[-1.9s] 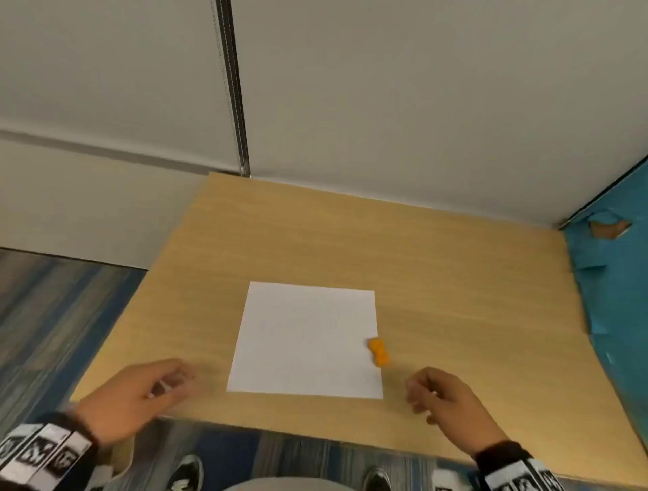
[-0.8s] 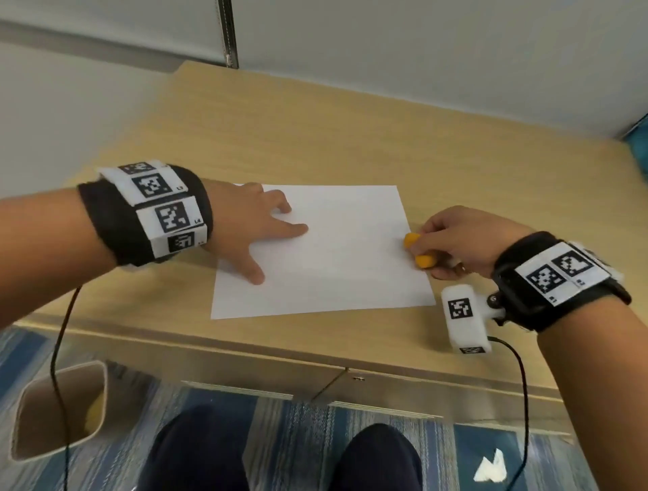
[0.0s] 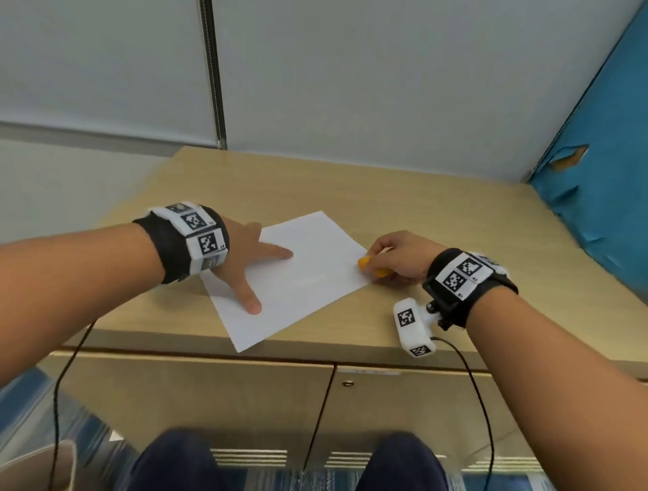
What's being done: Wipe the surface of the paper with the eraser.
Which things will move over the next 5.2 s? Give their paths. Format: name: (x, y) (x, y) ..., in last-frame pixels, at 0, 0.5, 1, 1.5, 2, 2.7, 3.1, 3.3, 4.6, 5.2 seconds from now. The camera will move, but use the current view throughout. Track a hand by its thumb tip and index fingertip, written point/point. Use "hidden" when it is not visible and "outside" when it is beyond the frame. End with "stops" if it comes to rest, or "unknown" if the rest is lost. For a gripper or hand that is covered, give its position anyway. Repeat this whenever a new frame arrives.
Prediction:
orange eraser: (373, 267) (362, 270) (365, 264) (359, 253) (339, 272) (356, 256) (352, 260) (322, 297) (335, 276) (339, 275)
left hand: (265, 314)/(289, 250) (298, 309)/(340, 249) (294, 323)/(345, 254) (298, 324)/(343, 253) (306, 321)/(341, 250) (311, 320)/(342, 249) (309, 320)/(342, 248) (308, 320)/(342, 246) (290, 329)/(329, 255) (291, 330)/(329, 253)
right hand: (361, 267)/(370, 267) (350, 268)/(358, 265) (356, 260)/(365, 261) (356, 255)/(368, 255) (336, 271)/(345, 272) (350, 259)/(362, 256) (347, 262)/(358, 261) (317, 305)/(326, 303) (327, 283)/(333, 273) (335, 285)/(338, 276)

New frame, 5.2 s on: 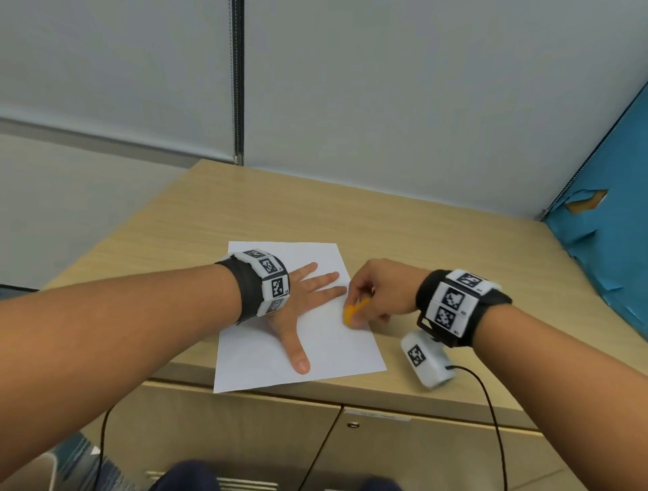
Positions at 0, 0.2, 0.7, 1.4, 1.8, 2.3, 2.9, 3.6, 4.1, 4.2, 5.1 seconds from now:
white sheet of paper: (294, 312) (293, 311) (292, 312) (291, 313) (290, 313) (293, 313) (294, 309) (293, 311) (293, 311) (291, 310) (292, 330)
orange eraser: (354, 311) (353, 296) (339, 339) (326, 343) (324, 346) (343, 319) (344, 332) (340, 328) (343, 320) (355, 302) (357, 294)
left hand: (301, 367)/(344, 284) (301, 370)/(343, 284) (303, 368)/(342, 283) (313, 372)/(340, 279) (316, 370)/(340, 280) (326, 364)/(337, 275) (322, 366)/(344, 280) (321, 366)/(344, 280) (321, 368)/(345, 281) (322, 367)/(342, 279) (322, 365)/(360, 283)
right hand: (350, 322)/(352, 311) (344, 306)/(350, 298) (328, 353)/(336, 340) (319, 351)/(337, 349) (318, 357)/(336, 350) (335, 327)/(348, 321) (336, 343)/(341, 333) (336, 338)/(347, 330) (339, 326)/(355, 324) (352, 303)/(367, 305) (356, 301)/(362, 299)

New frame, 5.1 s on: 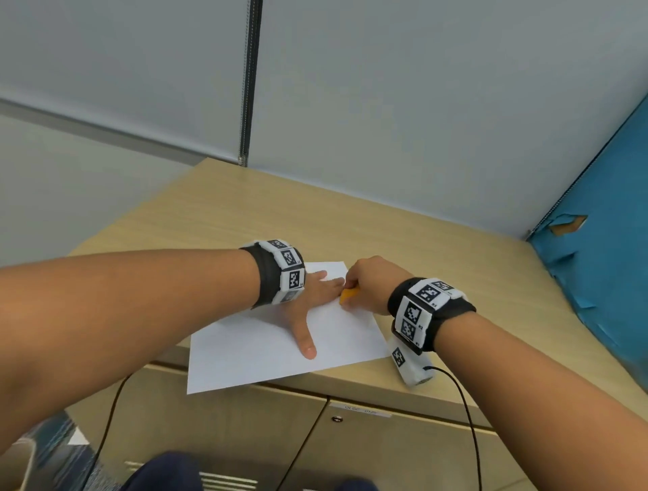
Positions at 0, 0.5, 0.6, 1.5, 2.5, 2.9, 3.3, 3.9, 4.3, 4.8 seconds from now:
orange eraser: (348, 295) (357, 295) (349, 314) (344, 316) (343, 307) (345, 305) (340, 308) (340, 311) (337, 311) (346, 294)
right hand: (347, 300)/(353, 299) (351, 302)/(361, 301) (345, 322)/(351, 316) (344, 320)/(359, 322) (339, 312)/(348, 308) (344, 309)/(356, 309) (337, 310)/(347, 311) (336, 318)/(351, 316) (333, 318)/(345, 316) (344, 298)/(361, 301)

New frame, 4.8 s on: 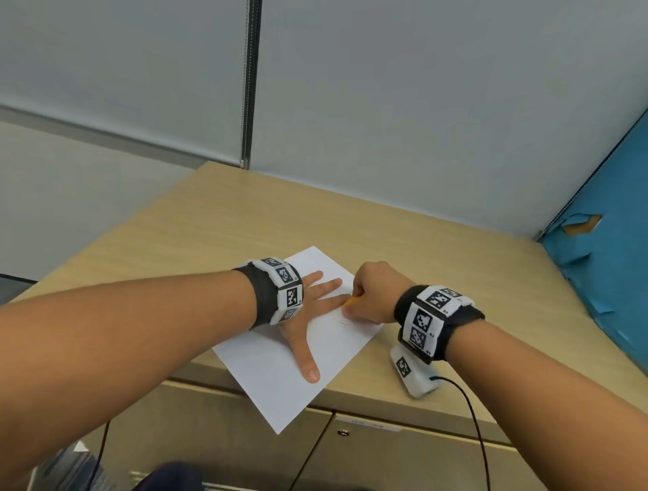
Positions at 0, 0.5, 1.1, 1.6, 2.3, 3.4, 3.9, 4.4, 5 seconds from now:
orange eraser: (351, 302) (341, 305) (342, 314) (347, 305) (338, 310) (363, 290) (346, 338) (345, 338) (334, 344)
left hand: (316, 376)/(348, 294) (313, 375)/(343, 291) (299, 375)/(349, 295) (299, 378)/(345, 292) (297, 377)/(345, 295) (306, 373)/(343, 292) (307, 360)/(342, 284) stops
right hand: (350, 305)/(367, 308) (341, 306)/(354, 306) (334, 320)/(340, 313) (338, 312)/(351, 311) (335, 316)/(352, 315) (353, 294)/(363, 294) (337, 352)/(340, 338) (335, 349)/(343, 340) (330, 351)/(343, 345)

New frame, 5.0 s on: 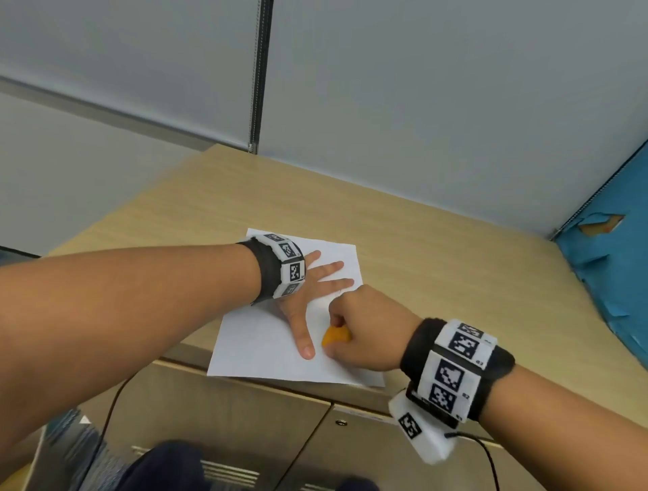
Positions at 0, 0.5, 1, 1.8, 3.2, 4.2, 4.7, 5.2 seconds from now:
white sheet of paper: (299, 308) (299, 307) (314, 307) (306, 315) (308, 317) (295, 314) stops
orange eraser: (336, 335) (345, 324) (363, 297) (368, 307) (361, 314) (361, 308) (351, 290) (326, 329)
left hand: (305, 354)/(349, 277) (309, 352)/(349, 274) (328, 349)/(342, 270) (324, 365)/(369, 288) (323, 363)/(363, 283) (295, 360)/(341, 280) stops
right hand: (331, 341)/(345, 337) (336, 330)/(353, 328) (362, 302)/(369, 298) (357, 318)/(368, 310) (353, 327)/(360, 316) (351, 320)/(360, 313) (340, 301)/(350, 298) (317, 348)/(325, 334)

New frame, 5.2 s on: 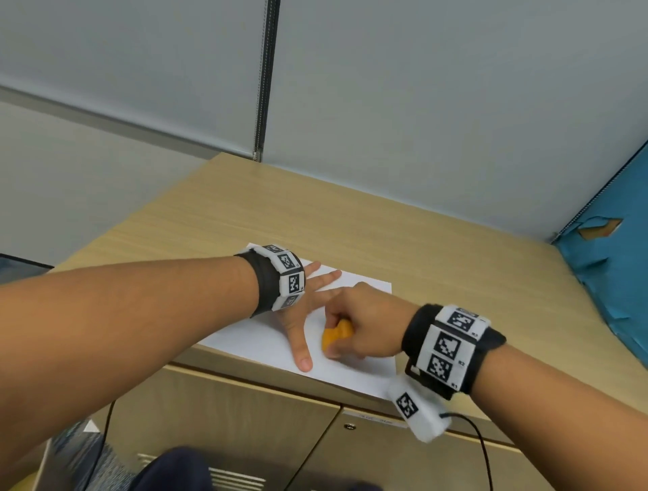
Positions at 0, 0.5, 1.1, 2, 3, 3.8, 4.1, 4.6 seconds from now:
white sheet of paper: (305, 319) (308, 320) (309, 329) (310, 327) (307, 331) (316, 331) (316, 328) (323, 327)
orange eraser: (336, 334) (374, 302) (392, 320) (389, 322) (359, 309) (345, 283) (339, 279) (332, 284)
left hand: (305, 367)/(350, 289) (306, 368)/(348, 286) (340, 363)/(347, 304) (350, 361)/(357, 298) (335, 347)/(350, 277) (297, 345)/(340, 275) (299, 346)/(340, 274) (294, 340)/(330, 271)
right hand: (327, 352)/(335, 339) (361, 310)/(371, 308) (387, 335)/(385, 317) (390, 333)/(386, 313) (351, 317)/(353, 307) (335, 292)/(352, 294) (335, 284)/(348, 281) (329, 292)/(347, 289)

